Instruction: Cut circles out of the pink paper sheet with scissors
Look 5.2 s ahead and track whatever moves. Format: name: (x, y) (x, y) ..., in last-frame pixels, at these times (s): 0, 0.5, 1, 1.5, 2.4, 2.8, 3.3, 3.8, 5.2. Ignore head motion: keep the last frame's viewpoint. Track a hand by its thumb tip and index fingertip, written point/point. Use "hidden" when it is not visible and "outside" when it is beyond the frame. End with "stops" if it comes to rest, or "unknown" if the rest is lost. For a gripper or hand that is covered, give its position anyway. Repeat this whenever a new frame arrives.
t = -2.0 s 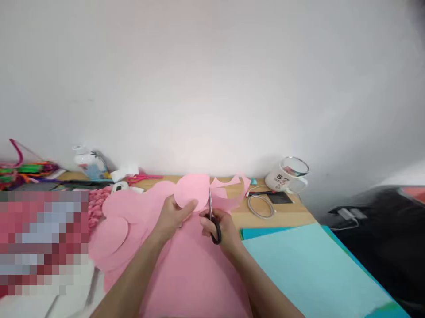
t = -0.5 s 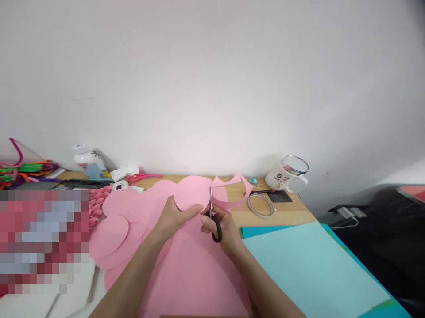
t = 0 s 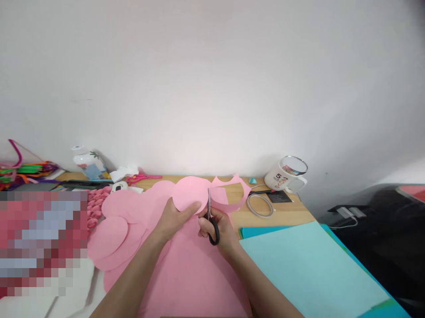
left hand: (200, 203)/(199, 203) (201, 208)/(202, 208) (200, 208)/(201, 207) (200, 207)/(198, 210) (200, 207)/(198, 207) (200, 206)/(197, 207) (199, 202)/(196, 205) (200, 207)/(199, 204) (199, 206)/(196, 213)

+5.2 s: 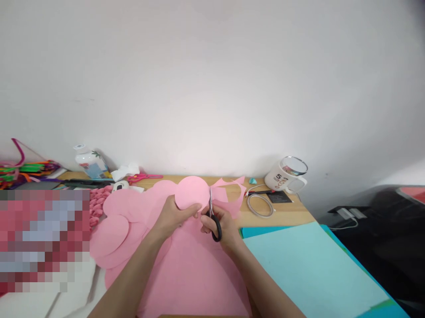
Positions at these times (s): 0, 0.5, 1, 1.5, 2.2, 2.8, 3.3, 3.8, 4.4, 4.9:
black-handled scissors: (212, 216) (212, 217) (213, 216) (214, 215) (228, 213) (246, 199) (279, 231) (344, 294) (235, 241) (301, 199)
pink paper circle: (193, 193) (192, 193) (194, 194) (195, 193) (165, 181) (180, 207) (177, 213) (177, 213) hidden hidden
pink paper offcut: (229, 199) (230, 199) (236, 210) (235, 208) (227, 188) (232, 206) (261, 258) outside hidden hidden
pink paper sheet: (196, 269) (196, 269) (196, 269) (196, 269) (196, 269) (196, 269) (205, 254) (201, 237) (193, 259) (255, 233)
dark pencil: hidden hidden hidden hidden hidden (183, 231) (183, 231) (183, 231) (183, 231) (171, 210)
left hand: (200, 205)/(196, 212) (199, 203)/(196, 209) (201, 206)/(197, 206) (200, 205)/(197, 206) (178, 186)/(177, 196) (182, 211)/(181, 209) outside/(231, 281) (204, 276)/(219, 257) (189, 229)/(200, 219) (176, 212)/(172, 205)
right hand: (200, 218)/(204, 219) (200, 217)/(204, 220) (199, 220)/(204, 216) (200, 218)/(204, 215) (217, 205)/(223, 201) (230, 204)/(235, 204) unknown

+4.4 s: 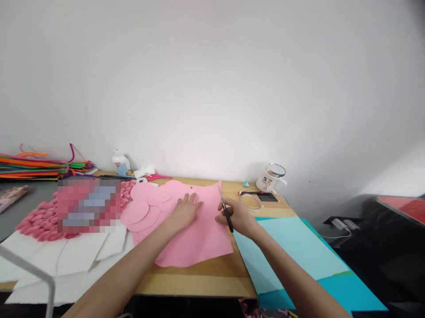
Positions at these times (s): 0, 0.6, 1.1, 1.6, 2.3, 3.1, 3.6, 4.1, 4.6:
black-handled scissors: (226, 212) (256, 170) hidden hidden (275, 158) (330, 139) (265, 151) (228, 191) (234, 195)
pink paper sheet: (197, 225) (230, 183) hidden hidden (247, 157) (246, 124) (192, 100) (193, 153) (194, 157)
dark pencil: (191, 188) (182, 192) (186, 188) (215, 206) stops
left hand: (194, 212)/(202, 206) (183, 203)/(180, 198) (187, 192)/(182, 191) (219, 205)/(217, 204) (209, 176)/(215, 178) (196, 98)/(208, 97) (190, 156)/(181, 149) (194, 180)/(192, 177) (195, 180)/(193, 179)
right hand: (218, 220)/(220, 213) (256, 177)/(251, 170) unknown

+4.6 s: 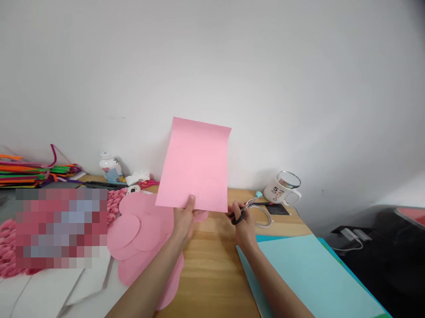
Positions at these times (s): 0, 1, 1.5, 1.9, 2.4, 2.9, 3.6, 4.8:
black-handled scissors: (242, 210) (152, 307) (193, 256) (214, 229) (236, 202) (231, 195) (208, 220) (212, 222)
pink paper sheet: (196, 165) (177, 138) (190, 158) (184, 155) (206, 163) (193, 158) (176, 158) (186, 163)
left hand: (196, 194)/(193, 190) (173, 173)/(173, 169) (178, 188)/(178, 178) (176, 186)/(175, 177) (195, 195)/(195, 195) (202, 195)/(200, 197) (195, 193)/(195, 197) (204, 204)/(200, 210)
right hand: (233, 202)/(232, 204) outside unknown

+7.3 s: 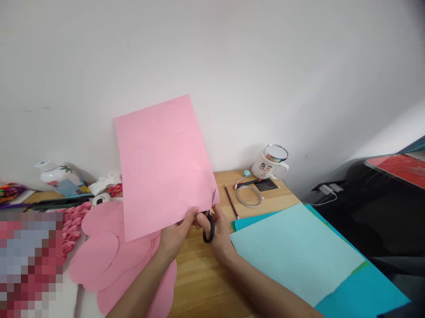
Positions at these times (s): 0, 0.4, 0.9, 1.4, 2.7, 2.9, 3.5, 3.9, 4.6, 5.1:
pink paper sheet: (164, 165) (165, 164) (166, 163) (166, 163) (176, 184) (177, 185) (176, 184) (175, 184) (172, 186) (171, 187)
left hand: (195, 208)/(197, 218) (195, 208)/(197, 216) (196, 209)/(198, 211) (194, 208)/(197, 217) (192, 208)/(196, 220) (191, 208)/(196, 220) (190, 207)/(192, 211) unknown
right hand: (196, 214)/(202, 210) (196, 214)/(203, 208) (197, 211)/(203, 206) (198, 213)/(202, 208) (193, 218)/(197, 212) (194, 218)/(198, 213) (195, 218)/(200, 212) (195, 218)/(197, 217) (193, 221)/(199, 210) (192, 222)/(199, 210)

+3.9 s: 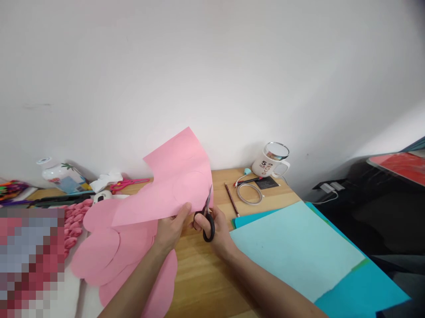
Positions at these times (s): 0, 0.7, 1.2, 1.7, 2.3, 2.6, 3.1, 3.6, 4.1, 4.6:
pink paper sheet: (175, 182) (173, 183) (171, 184) (171, 185) (169, 188) (168, 189) (163, 192) (160, 193) (163, 191) (164, 191)
right hand: (195, 215)/(197, 214) (193, 218)/(199, 208) (192, 219)/(199, 207) (191, 218)/(198, 205) (193, 218)/(200, 202) (192, 219)/(200, 204) (192, 219)/(199, 205) (189, 223)/(197, 203) stops

